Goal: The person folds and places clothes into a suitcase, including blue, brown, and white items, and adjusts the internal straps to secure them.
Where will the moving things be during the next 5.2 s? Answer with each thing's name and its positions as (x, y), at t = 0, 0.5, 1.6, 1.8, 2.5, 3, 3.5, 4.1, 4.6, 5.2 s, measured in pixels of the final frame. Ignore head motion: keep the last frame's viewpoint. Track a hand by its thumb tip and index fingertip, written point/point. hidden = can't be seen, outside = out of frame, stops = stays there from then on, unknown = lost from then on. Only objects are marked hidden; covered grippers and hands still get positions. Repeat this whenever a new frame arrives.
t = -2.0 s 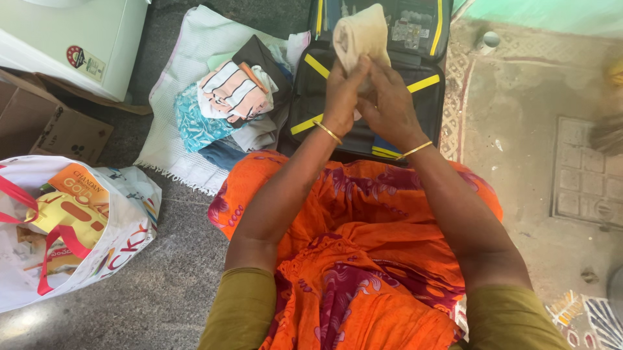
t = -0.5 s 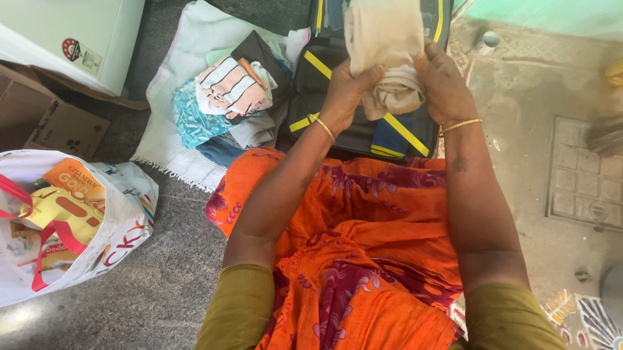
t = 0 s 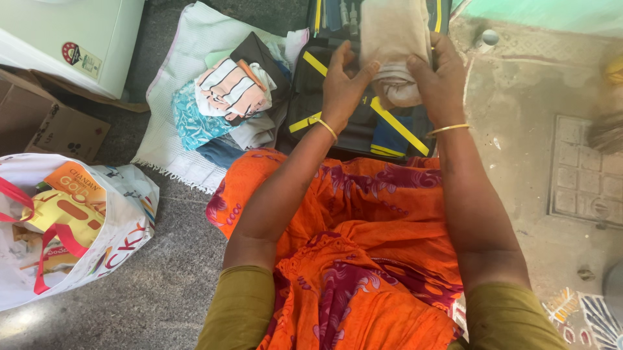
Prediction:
folded beige cloth: (395, 47) (374, 59) (394, 111) (394, 115) (391, 87) (395, 83) (375, 69) (366, 39) (408, 51) (392, 60)
left hand: (377, 63)/(354, 42) (360, 57)/(364, 54) (394, 108)/(403, 95) (395, 110)/(403, 98) (378, 66)/(393, 71) (374, 62)/(390, 64) (347, 52)/(366, 47) (358, 57)/(360, 41) (380, 71)/(373, 43) (374, 66)/(376, 61)
right hand: (409, 61)/(415, 38) (372, 85)/(367, 72) (414, 72)/(405, 65) (413, 65)/(406, 67) (441, 51)/(434, 23) (428, 45)/(417, 39) (397, 74)/(392, 60) (362, 81)/(377, 43) (400, 64)/(402, 43) (409, 61)/(400, 45)

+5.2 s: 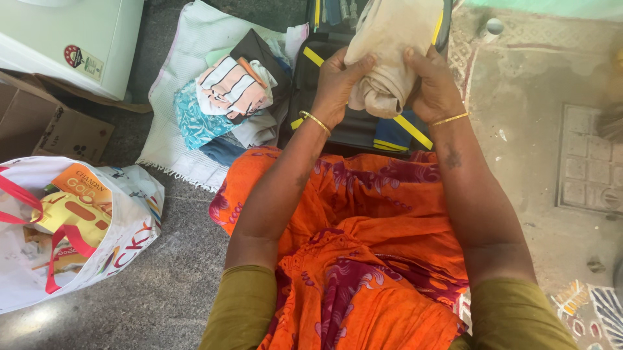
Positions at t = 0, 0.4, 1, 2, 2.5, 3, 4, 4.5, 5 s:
folded beige cloth: (391, 51) (400, 44) (376, 61) (388, 72) (472, 80) (437, 119) (408, 107) (403, 105) (404, 100)
left hand: (373, 58)/(375, 52) (371, 55)/(346, 29) (357, 51)/(362, 43) (368, 58)/(373, 49) (381, 68)/(383, 62) (407, 86)/(405, 70) (388, 84)/(390, 75) (393, 88)/(393, 80) (394, 89)/(392, 80)
right hand: (409, 51)/(399, 35) (403, 57)/(416, 26) (420, 43)/(429, 20) (400, 65)/(401, 40) (483, 74)/(491, 52) (443, 112)/(450, 107) (417, 101)/(417, 95) (412, 101)/(419, 92) (396, 127)/(396, 118)

